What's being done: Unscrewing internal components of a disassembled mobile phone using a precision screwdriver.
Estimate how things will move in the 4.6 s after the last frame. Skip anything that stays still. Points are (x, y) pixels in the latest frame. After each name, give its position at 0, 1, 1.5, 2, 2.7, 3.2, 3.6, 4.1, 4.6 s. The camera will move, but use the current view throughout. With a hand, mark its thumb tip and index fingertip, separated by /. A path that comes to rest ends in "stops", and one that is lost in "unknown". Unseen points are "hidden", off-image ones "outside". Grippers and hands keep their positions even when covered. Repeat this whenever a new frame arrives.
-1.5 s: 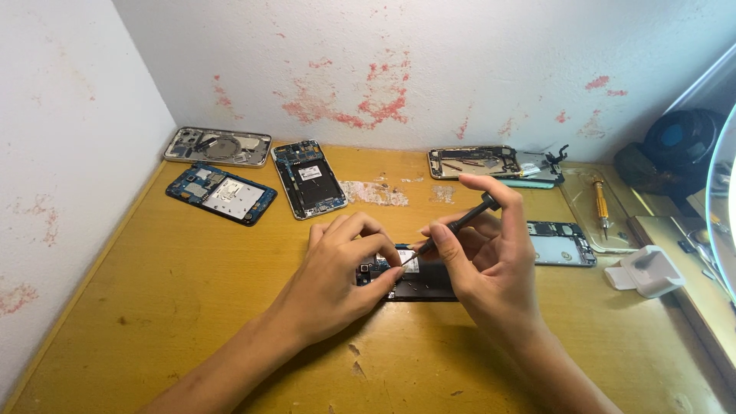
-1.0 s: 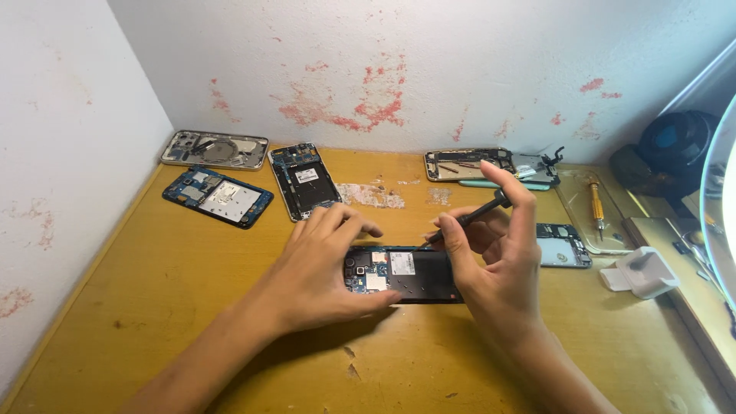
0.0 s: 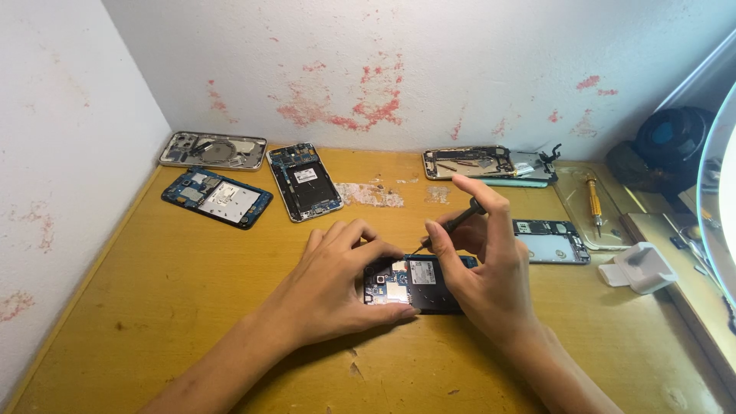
black precision screwdriver: (450, 227) (438, 224) (437, 224) (439, 223) (439, 221) (435, 223) (466, 217) (459, 230) (459, 232)
left hand: (408, 321)/(397, 258) (405, 321)/(399, 258) (407, 319)/(399, 257) (406, 321)/(399, 258) (408, 319)/(399, 256) (410, 319)/(394, 257) (410, 313)/(378, 252) (409, 313)/(377, 250) (402, 297)/(396, 273)
right hand: (433, 229)/(462, 176) (414, 232)/(432, 190) (426, 232)/(441, 182) (429, 226)/(441, 177) (424, 227)/(436, 178) (409, 228)/(426, 182) (442, 222)/(473, 171) (435, 232)/(454, 189) (440, 225)/(468, 189)

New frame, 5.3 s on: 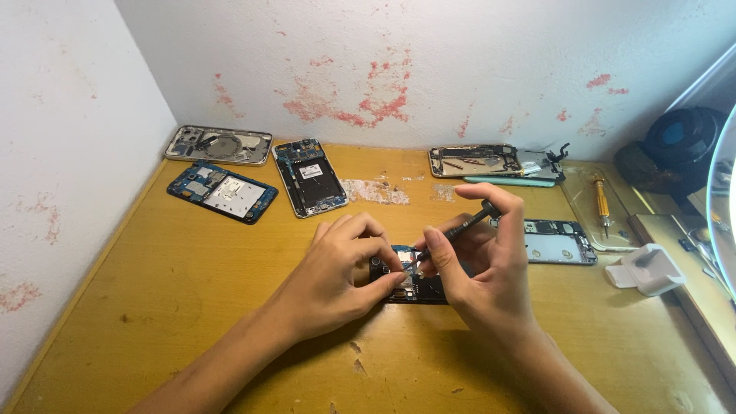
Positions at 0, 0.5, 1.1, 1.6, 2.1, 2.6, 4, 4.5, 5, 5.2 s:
black precision screwdriver: (453, 233) (441, 214) (430, 208) (430, 217) (429, 212) (427, 213) (408, 209) (406, 211) (397, 214) (391, 216)
left hand: (397, 283)/(392, 275) (399, 309)/(384, 235) (387, 299)/(372, 249) (386, 293)/(375, 248) (381, 279)/(373, 258) (377, 273)/(371, 258) (372, 257)/(368, 245) (386, 290)/(370, 244) stops
right hand: (429, 237)/(461, 192) (418, 211)/(450, 169) (412, 197)/(436, 160) (415, 205)/(426, 173) (415, 197)/(436, 170) (411, 201)/(432, 170) (387, 215)/(430, 149) (386, 214)/(417, 158) (379, 222)/(399, 168) (375, 225)/(388, 171)

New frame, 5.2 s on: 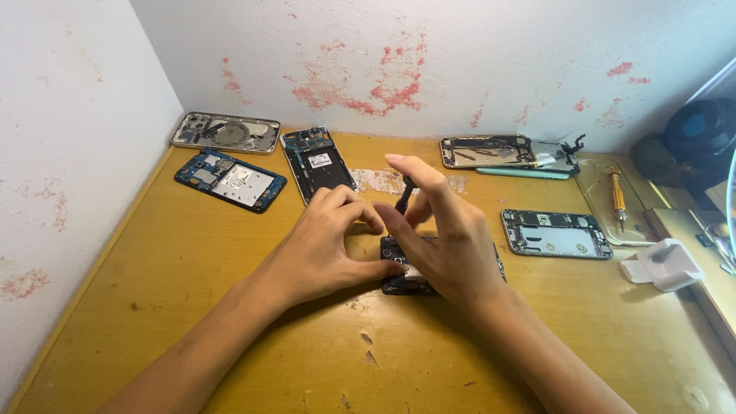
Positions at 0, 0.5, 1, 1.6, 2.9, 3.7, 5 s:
black precision screwdriver: (403, 204) (406, 201) (409, 200) (404, 203) (485, 190) (471, 208) (464, 214)
opened black phone with blue circuit board: (442, 267) (441, 267) (442, 267) (441, 266) (436, 254) stops
left hand: (396, 277)/(376, 235) (397, 273)/(377, 231) (394, 274)/(378, 233) (395, 274)/(379, 235) (397, 288)/(380, 229) (398, 286)/(390, 238) (412, 291)/(404, 265)
right hand: (386, 213)/(401, 157) (390, 209)/(408, 146) (391, 208)/(413, 150) (395, 211)/(406, 150) (466, 187)/(503, 132) (454, 200)/(491, 157) (447, 202)/(480, 163)

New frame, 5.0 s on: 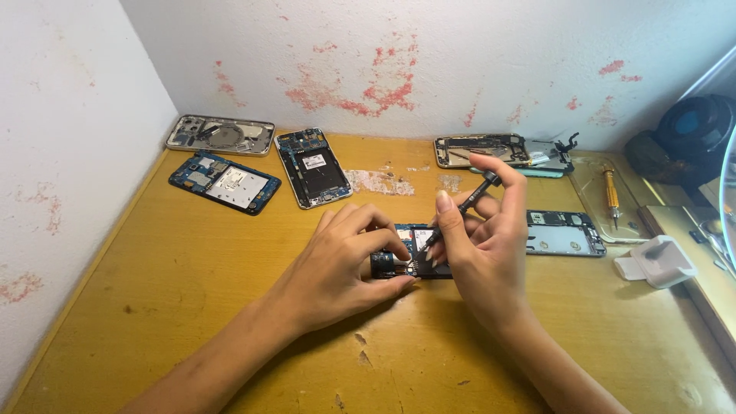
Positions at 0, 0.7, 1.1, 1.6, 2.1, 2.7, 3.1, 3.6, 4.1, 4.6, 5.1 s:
black precision screwdriver: (458, 212) (450, 217) (446, 221) (429, 215) (420, 218) (397, 218) (402, 216) (404, 215) (396, 217) stops
left hand: (407, 290)/(398, 263) (405, 278)/(394, 267) (398, 270)/(392, 262) (393, 283)/(380, 216) stops
right hand: (441, 200)/(474, 160) (428, 211)/(467, 164) (423, 217)/(467, 167) (407, 224)/(451, 164) (402, 230)/(436, 172) (386, 234)/(398, 173) (394, 229)/(408, 168) (394, 225)/(408, 164) (374, 237)/(392, 173) (381, 229)/(402, 167) (379, 232)/(396, 171)

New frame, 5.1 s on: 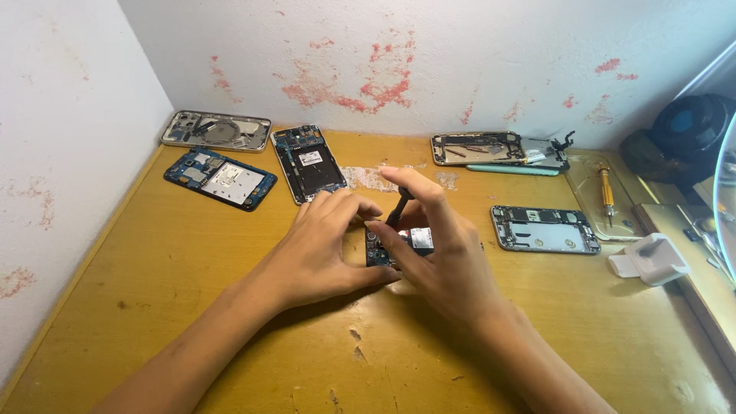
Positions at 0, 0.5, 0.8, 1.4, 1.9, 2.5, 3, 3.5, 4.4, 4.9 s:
black precision screwdriver: (396, 214) (475, 192) (463, 205) (464, 201) (447, 201) (444, 204) (441, 202) (432, 206) (426, 211) (421, 212)
left hand: (391, 278)/(375, 217) (391, 278)/(375, 215) (390, 277)/(375, 215) (392, 279)/(380, 225) (407, 282)/(398, 259) (401, 269)/(394, 257) (395, 261)/(388, 252) (401, 266)/(384, 225) (400, 280)/(373, 220) (400, 282)/(375, 219)
right hand: (376, 230)/(393, 169) (456, 198)/(477, 143) (445, 213)/(453, 156) (447, 207)/(459, 151) (429, 202)/(456, 149) (429, 202)/(457, 152) (422, 207)/(459, 147) (412, 214)/(452, 156) (409, 219)/(443, 164) (405, 220)/(437, 163)

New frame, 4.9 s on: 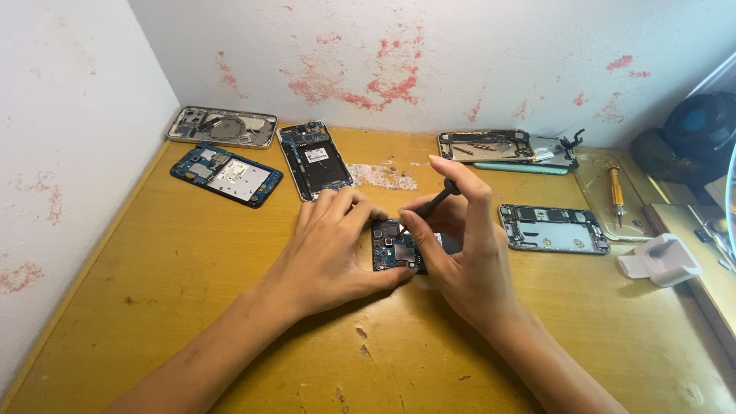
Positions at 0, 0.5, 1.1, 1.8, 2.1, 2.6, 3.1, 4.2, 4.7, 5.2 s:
black precision screwdriver: (425, 210) (411, 205) (408, 202) (411, 208) (417, 203) (420, 200) (411, 210) (408, 207) (462, 202) (460, 201)
left hand: (404, 281)/(378, 218) (406, 279)/(379, 219) (404, 280)/(380, 217) (404, 279)/(378, 216) (403, 279)/(377, 218) (405, 277)/(376, 219) (403, 278)/(377, 217) (404, 280)/(376, 217) (405, 285)/(384, 208) (407, 283)/(398, 235)
right hand: (409, 218)/(442, 161) (394, 214)/(413, 152) (396, 216)/(401, 153) (390, 219)/(413, 166) (402, 211)/(421, 154) (406, 208)/(431, 145) (393, 220)/(414, 165) (390, 221)/(408, 160) (446, 202)/(459, 149) (442, 200)/(458, 149)

